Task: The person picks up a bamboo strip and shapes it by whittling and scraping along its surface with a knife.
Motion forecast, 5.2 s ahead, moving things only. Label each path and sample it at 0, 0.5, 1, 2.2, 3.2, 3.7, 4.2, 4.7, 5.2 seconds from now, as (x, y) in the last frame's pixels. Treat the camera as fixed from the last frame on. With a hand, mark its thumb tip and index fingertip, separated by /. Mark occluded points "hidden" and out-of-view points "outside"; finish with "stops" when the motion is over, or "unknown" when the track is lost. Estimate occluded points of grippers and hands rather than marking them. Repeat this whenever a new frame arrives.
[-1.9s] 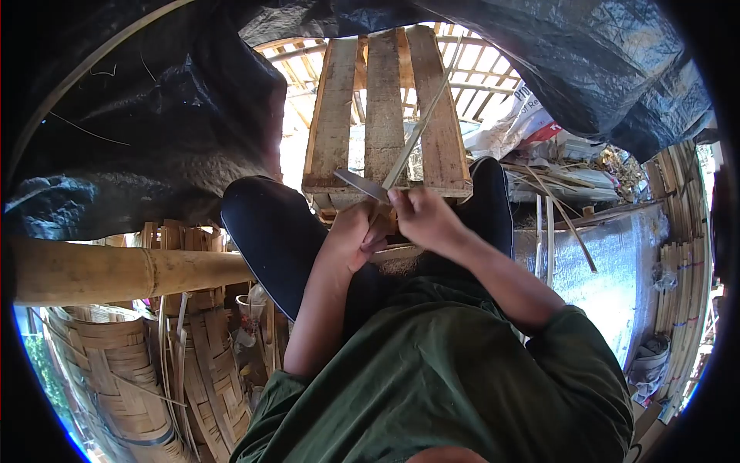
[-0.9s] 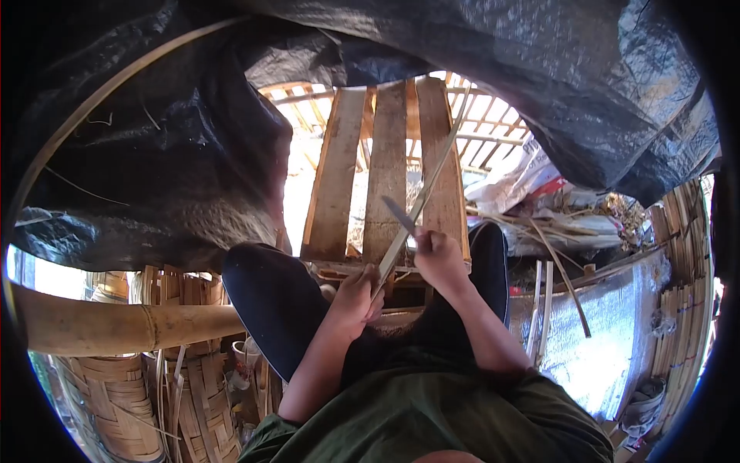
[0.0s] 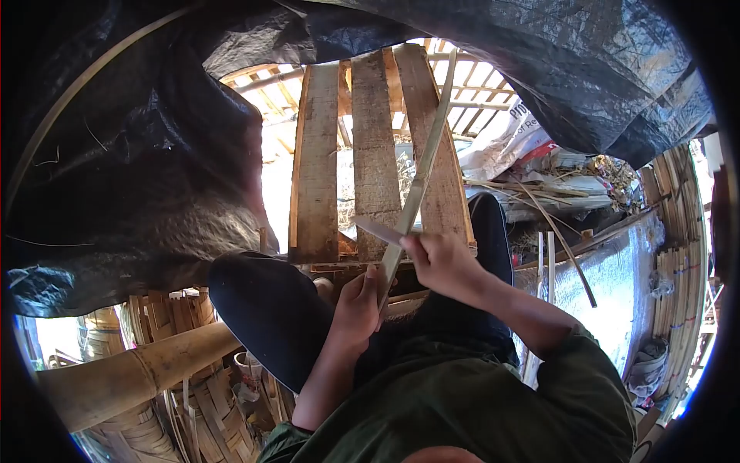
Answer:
long thin bamboo strip: (421, 179) (413, 188) (408, 201) (415, 198) (408, 204) (410, 205) (419, 191) (420, 191) (409, 201)
knife with pink patterned handle: (399, 240) (403, 235) (392, 249) (418, 220) (399, 238) (395, 251) (401, 241) (399, 244) (393, 249)
left hand: (370, 267)/(396, 284) (360, 279)/(385, 295) (356, 281)/(380, 297) (363, 279)/(384, 297) (363, 284)/(379, 305) (362, 282)/(383, 299) (367, 282)/(385, 298) (371, 282)/(389, 301) (367, 285)/(386, 304)
right hand: (418, 228)/(428, 245) (411, 229)/(427, 247) (407, 243)/(414, 260) (419, 223)/(432, 240) (407, 229)/(424, 251) (406, 231)/(419, 249) (407, 231)/(426, 254) (408, 227)/(428, 249) (399, 234)/(425, 255)

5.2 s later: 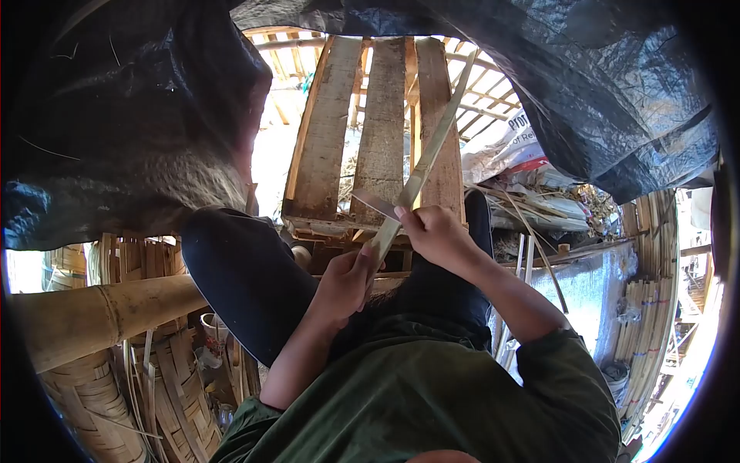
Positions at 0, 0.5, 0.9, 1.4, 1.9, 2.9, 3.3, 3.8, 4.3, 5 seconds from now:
long thin bamboo strip: (422, 169) (421, 170) (424, 169) (429, 166) (445, 158) (455, 164) (454, 163) (461, 154) (461, 151) (443, 151)
knife with pink patterned handle: (397, 214) (421, 183) (393, 231) (424, 185) (412, 210) (426, 202) (461, 219) (482, 181) (438, 196) (411, 202)
left hand: (368, 245)/(382, 268) (368, 245)/(382, 270) (364, 245)/(381, 269) (367, 244)/(385, 267) (389, 249)/(398, 256) (399, 232)/(421, 244) (403, 231)/(422, 244) (405, 232)/(422, 247) (410, 235)/(415, 249) (388, 225)/(394, 255)
right hand: (406, 200)/(425, 227) (415, 195)/(424, 220) (405, 219)/(417, 238) (414, 200)/(421, 225) (405, 219)/(412, 231) (432, 204)/(438, 213) (472, 218)/(476, 221) (481, 189)/(484, 197) (434, 203)/(443, 218) (410, 211)/(425, 219)

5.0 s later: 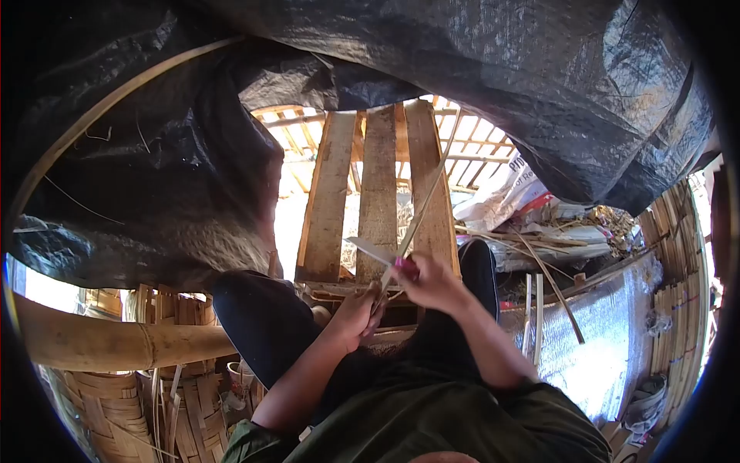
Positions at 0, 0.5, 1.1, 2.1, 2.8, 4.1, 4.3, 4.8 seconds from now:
long thin bamboo strip: (420, 214) (410, 216) (412, 207) (419, 207) (427, 202) (418, 199) (421, 200) (435, 224)
knife with pink patterned handle: (394, 263) (404, 249) (421, 229) (415, 223) (422, 214) (379, 254) (373, 275) (388, 276)
left hand: (377, 283)/(384, 309) (370, 284)/(379, 310) (374, 289)/(382, 313) (375, 284)/(384, 309) (379, 277)/(387, 303) (379, 280)/(389, 283) (383, 278)/(392, 288) (400, 279)/(400, 274)
right hand: (393, 270)/(409, 276) (407, 246)/(423, 261) (417, 228)/(439, 251) (419, 221)/(432, 232) (425, 213)/(436, 226) (399, 266)/(386, 249) (399, 283)/(385, 269) (497, 266)/(501, 252)

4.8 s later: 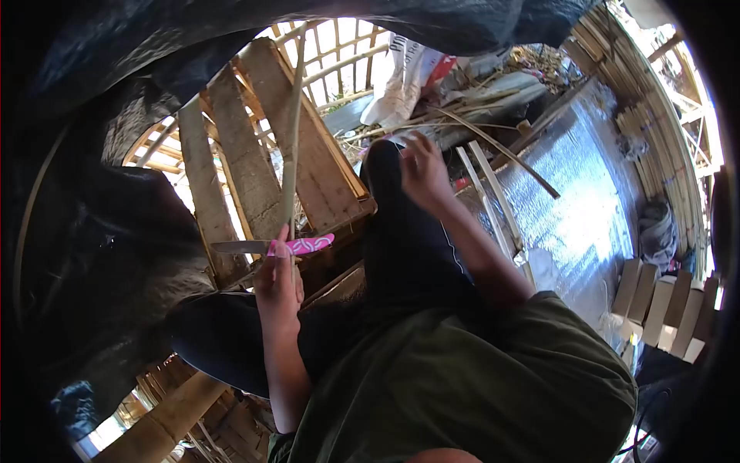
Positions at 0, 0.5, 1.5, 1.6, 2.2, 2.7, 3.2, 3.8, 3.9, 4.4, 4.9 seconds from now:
long thin bamboo strip: (290, 162) (297, 145) (281, 160) (278, 162) (277, 174) (270, 153) (263, 158) (273, 151) (279, 153) (281, 156) (266, 169)
knife with pink patterned handle: (273, 247) (275, 240) (273, 242) (267, 244) (293, 219) (294, 163) (289, 176) (301, 167) (301, 166) (300, 172) (284, 216)
left hand: (281, 245)/(290, 233) (280, 236)/(287, 227) (279, 240)/(289, 227) (274, 241)/(288, 228) (281, 253)/(305, 264) (278, 256)/(301, 275) (276, 257)/(296, 275) (282, 255)/(295, 265) (284, 254)/(295, 262) (281, 260)/(298, 279) (273, 267)/(292, 283)
right hand: (403, 161)/(401, 143) (442, 205)/(435, 181) (308, 234)/(297, 212) (306, 249)/(295, 232) (305, 216)/(308, 209) (292, 162)/(318, 163) (285, 174)/(313, 175) (299, 165)/(327, 168) (299, 163)/(327, 167) (295, 173)/(324, 177) (279, 204)/(311, 206)

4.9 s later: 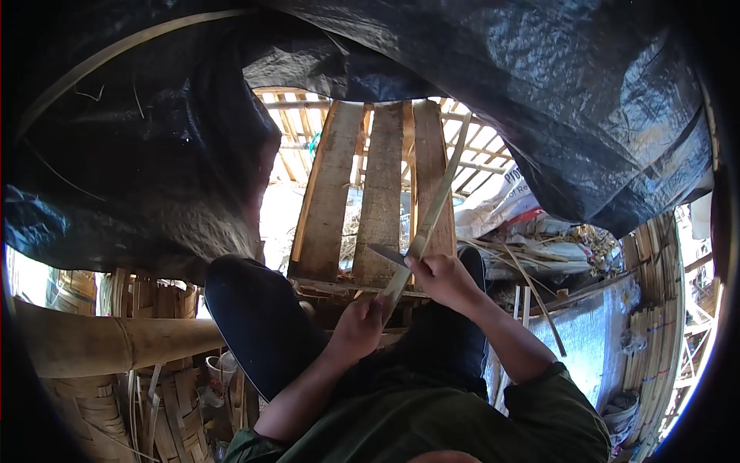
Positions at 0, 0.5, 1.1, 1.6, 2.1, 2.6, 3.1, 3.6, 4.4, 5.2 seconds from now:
long thin bamboo strip: (429, 222) (430, 215) (432, 216) (435, 215) (436, 211) (438, 209) (438, 212) (434, 221) (427, 214) (413, 223)
knife with pink patterned handle: (408, 263) (410, 258) (403, 272) (421, 264) (423, 242) (426, 239) (416, 258) (400, 275) (400, 258) (410, 239)
left hand: (381, 296)/(380, 316) (377, 300)/(377, 319) (381, 300)/(379, 320) (380, 298)/(379, 317) (382, 295)/(380, 315) (381, 295)/(378, 318) (380, 296)/(380, 318) (383, 287)/(388, 312) (373, 284)/(385, 309) (364, 293)/(375, 317)
right hand: (416, 253)/(430, 269) (414, 256)/(427, 272) (409, 264)/(422, 280) (415, 263)/(424, 277) (424, 242)/(437, 264) (428, 235)/(441, 258) (422, 249)/(433, 265) (413, 259)/(427, 275) (406, 247)/(420, 264) (410, 244)/(421, 261)

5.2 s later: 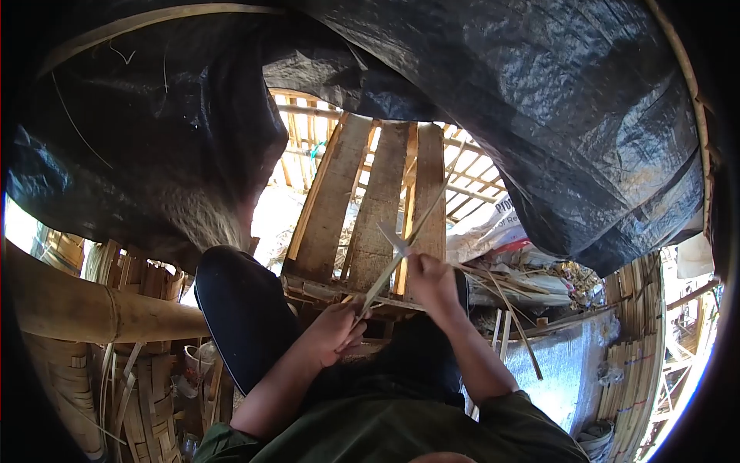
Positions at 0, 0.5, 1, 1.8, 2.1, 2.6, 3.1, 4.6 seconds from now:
long thin bamboo strip: (413, 235) (412, 238) (416, 231) (426, 226) (420, 234) (415, 244) stops
knife with pink patterned handle: (406, 251) (402, 268) (411, 235) (426, 229) (403, 253) (396, 271) stops
right hand: (406, 255)/(414, 273) (395, 262)/(404, 277) (412, 237)/(420, 261) (430, 224)/(430, 247) (413, 244)/(420, 262) (411, 255)/(419, 277) (401, 267)/(412, 287) (395, 267)/(404, 287)

